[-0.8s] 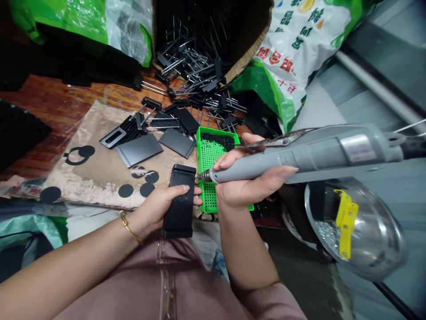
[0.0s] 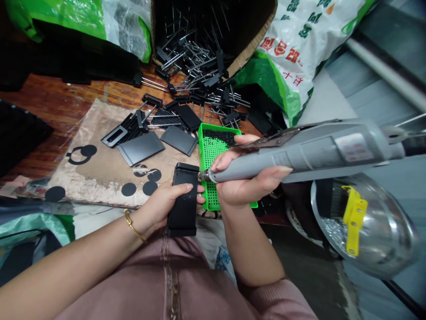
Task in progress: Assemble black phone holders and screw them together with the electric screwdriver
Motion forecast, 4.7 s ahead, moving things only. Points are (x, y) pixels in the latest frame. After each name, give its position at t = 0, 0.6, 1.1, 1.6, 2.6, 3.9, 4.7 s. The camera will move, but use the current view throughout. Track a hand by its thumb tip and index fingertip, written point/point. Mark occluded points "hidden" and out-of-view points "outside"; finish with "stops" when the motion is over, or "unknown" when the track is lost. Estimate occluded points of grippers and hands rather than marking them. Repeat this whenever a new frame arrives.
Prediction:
gray electric screwdriver: (303, 155) (310, 157) (303, 180) (294, 179) (282, 140) hidden (314, 189)
black phone holder: (183, 199) (183, 200) (178, 195) (179, 194) (179, 200) (178, 186) (182, 173)
left hand: (196, 187)/(201, 185) (195, 187)/(201, 185) (188, 183)/(196, 181) (189, 182)/(197, 181) (190, 185)/(192, 181) (189, 188)/(193, 187) (191, 182)/(197, 175)
right hand: (284, 168)/(233, 138) (305, 180)/(246, 143) (288, 188)/(256, 159) (285, 185)/(255, 160) (276, 158)/(214, 123) unknown

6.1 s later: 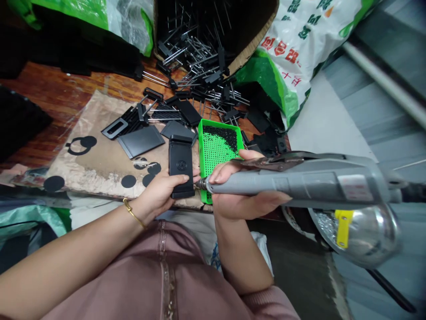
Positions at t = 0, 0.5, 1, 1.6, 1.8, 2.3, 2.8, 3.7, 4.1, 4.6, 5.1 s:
gray electric screwdriver: (296, 180) (293, 180) (294, 177) (293, 185) (291, 181) (290, 173) (284, 176) (334, 174) (410, 206) (307, 184) (343, 196)
black phone holder: (182, 166) (182, 167) (182, 166) (180, 167) (182, 167) (181, 166) (181, 166) (183, 167) (219, 165) (185, 166) (185, 167)
left hand: (193, 178)/(196, 170) (193, 179)/(195, 172) (194, 178)/(195, 171) (193, 177)/(195, 172) (194, 178)/(197, 171) (193, 177)/(196, 170) (193, 177)/(197, 171) (195, 178)/(203, 171) (228, 179)/(228, 171) (194, 175)/(198, 170) (197, 177)/(200, 171)
right hand: (288, 198)/(241, 153) (284, 199)/(239, 155) (286, 197)/(239, 153) (276, 202)/(229, 175) (294, 202)/(244, 153) (290, 198)/(241, 147) (281, 198)/(233, 155) (333, 195)/(275, 146) (404, 236)/(321, 162) (299, 191)/(270, 165) (349, 216)/(289, 161)

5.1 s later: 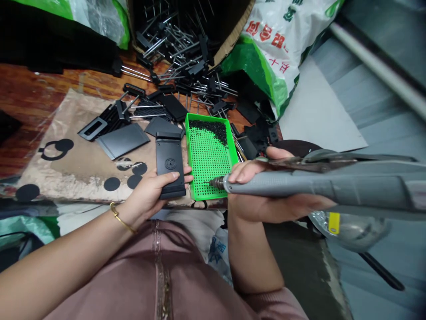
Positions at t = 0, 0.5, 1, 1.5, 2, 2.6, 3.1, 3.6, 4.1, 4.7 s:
gray electric screwdriver: (323, 185) (288, 176) (280, 172) (271, 178) (297, 169) (401, 189) (348, 188) (301, 177) (343, 185) (284, 175)
black phone holder: (170, 165) (170, 165) (170, 165) (170, 168) (168, 164) (209, 170) (194, 154) (169, 162) stops
left hand: (183, 175)/(187, 168) (182, 175)/(186, 168) (182, 175)/(186, 168) (183, 175)/(184, 170) (181, 172)/(185, 167) (218, 183)/(222, 176) (205, 166)/(205, 154) (180, 171)/(187, 165) stops
right hand: (329, 206)/(268, 152) (289, 201)/(229, 146) (278, 196)/(222, 144) (258, 207)/(208, 157) (295, 192)/(239, 141) (408, 235)/(294, 155) (335, 202)/(285, 157) (293, 184)/(260, 163) (328, 198)/(277, 157) (285, 197)/(228, 145)

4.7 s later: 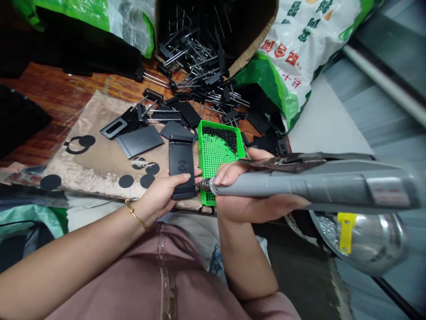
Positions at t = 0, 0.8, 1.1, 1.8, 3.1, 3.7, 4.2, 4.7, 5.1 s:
gray electric screwdriver: (310, 184) (305, 183) (300, 190) (336, 200) (308, 189) (282, 182) (275, 189) (284, 186) (298, 136)
black phone holder: (182, 167) (182, 167) (183, 167) (182, 166) (183, 166) (184, 168) (184, 167) (182, 169) (170, 158)
left hand: (194, 176)/(197, 169) (195, 176)/(198, 170) (196, 176)/(196, 173) (185, 161)/(196, 168) (173, 156)/(196, 164) (175, 157)/(194, 155) (174, 160)/(197, 163) (175, 159)/(193, 158) (159, 151)/(186, 150)
right hand: (308, 205)/(252, 152) (291, 207)/(241, 158) (277, 218)/(226, 176) (329, 211)/(284, 172) (326, 227)/(250, 152) (281, 210)/(220, 150) (263, 227)/(209, 182) (266, 209)/(219, 139) (227, 198)/(256, 173)

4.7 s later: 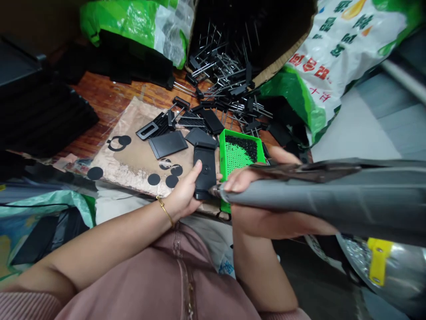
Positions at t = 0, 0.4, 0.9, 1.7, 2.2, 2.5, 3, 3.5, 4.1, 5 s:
gray electric screwdriver: (326, 198) (306, 193) stops
black phone holder: (205, 172) (197, 160) (202, 171) (196, 171) (201, 172) (195, 174) (190, 180) outside outside (138, 148)
left hand: (199, 162)/(216, 162) (188, 153)/(213, 154) (184, 155)/(187, 150) (168, 152)/(175, 150) unknown
right hand: (316, 217)/(262, 149) (253, 204)/(285, 183) (228, 171)/(229, 153) (237, 167)/(229, 158) (232, 164)/(225, 154) (242, 167)/(234, 158) (208, 167)/(201, 155) (191, 169)/(191, 151) (185, 177)/(181, 161) (143, 169)/(143, 144)

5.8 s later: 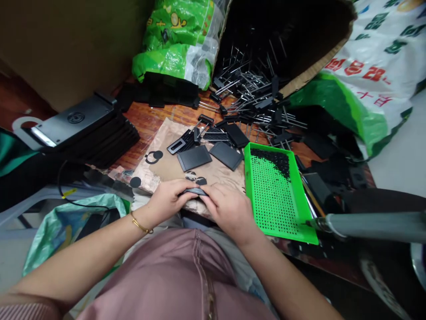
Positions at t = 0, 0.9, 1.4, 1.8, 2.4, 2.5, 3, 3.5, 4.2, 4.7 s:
black phone holder: (195, 191) (199, 193) (202, 194) (157, 174) (134, 160) (132, 161) (120, 151) (128, 142) (128, 142) hidden
black clamp piece with metal rods: (204, 124) (204, 124) (204, 124) (204, 124) (204, 124) (204, 124) (204, 124) (204, 124) (195, 117) (235, 163)
left hand: (195, 192)/(199, 188) (192, 195)/(197, 190) (188, 196)/(190, 188) (155, 190)/(148, 164) (78, 165)/(46, 127) (81, 156)/(56, 117) (70, 133)/(61, 110) (120, 123)/(118, 104) (194, 117)/(193, 116) (181, 91)/(177, 93)
right hand: (203, 195)/(200, 189) (210, 196)/(211, 192) (213, 191)/(213, 184) (168, 163)/(169, 152) (141, 166)/(144, 140) (135, 179)/(138, 148) (116, 183)/(128, 146) (199, 182)/(195, 167) (237, 172)/(229, 164) (244, 153)/(236, 151)

